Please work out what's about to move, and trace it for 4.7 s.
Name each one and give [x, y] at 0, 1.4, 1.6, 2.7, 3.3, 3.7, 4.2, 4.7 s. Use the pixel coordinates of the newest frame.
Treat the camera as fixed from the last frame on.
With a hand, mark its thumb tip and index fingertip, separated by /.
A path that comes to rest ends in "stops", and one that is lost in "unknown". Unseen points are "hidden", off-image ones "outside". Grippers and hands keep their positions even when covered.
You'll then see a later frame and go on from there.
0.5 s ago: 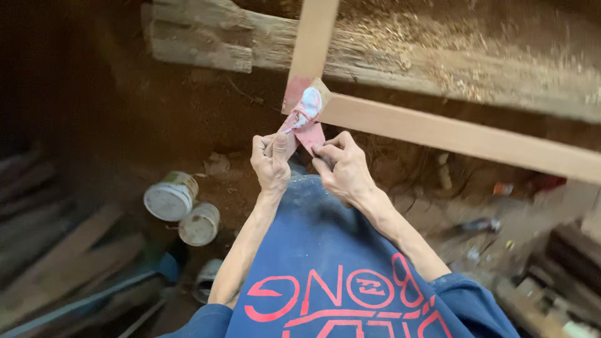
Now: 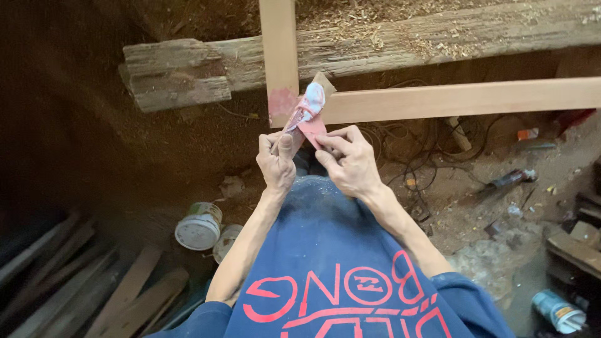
wooden palette with pink and white filler: [306, 110] [260, 70] [263, 69] [231, 51] [217, 61] [206, 72] [211, 73] [221, 64]
putty knife with pink-coated blade: [319, 143] [275, 126] [278, 130] [300, 123] [228, 153] [206, 143] [208, 151] [188, 137]
left hand: [287, 138]/[284, 140] [237, 71]/[227, 74] [233, 66]/[232, 72] [195, 46]/[200, 53] [195, 48]/[203, 50] [199, 52]/[204, 63] [200, 54]/[208, 55] [201, 48]/[205, 58]
right hand: [319, 154]/[318, 139] [268, 133]/[275, 121] [274, 141]/[280, 132] [292, 125]/[301, 114] [229, 146]/[231, 135] [210, 138]/[221, 128] [203, 150]/[220, 137] [192, 138]/[201, 124]

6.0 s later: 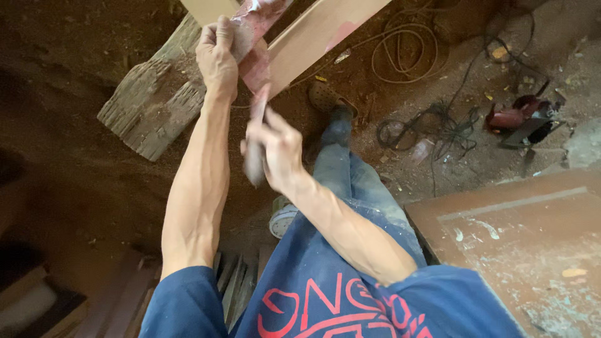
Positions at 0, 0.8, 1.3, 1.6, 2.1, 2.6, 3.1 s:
wooden palette with pink and white filler: [255, 17] [261, 8] [237, 60] outside outside outside outside
putty knife with pink-coated blade: [256, 130] [282, 125] [428, 55] outside outside outside outside
left hand: [222, 19]/[233, 34] [226, 16]/[235, 30] [212, 65]/[223, 71] outside outside outside outside
right hand: [254, 130]/[256, 110] [275, 134]/[274, 118] [425, 50]/[421, 40] outside outside outside unknown

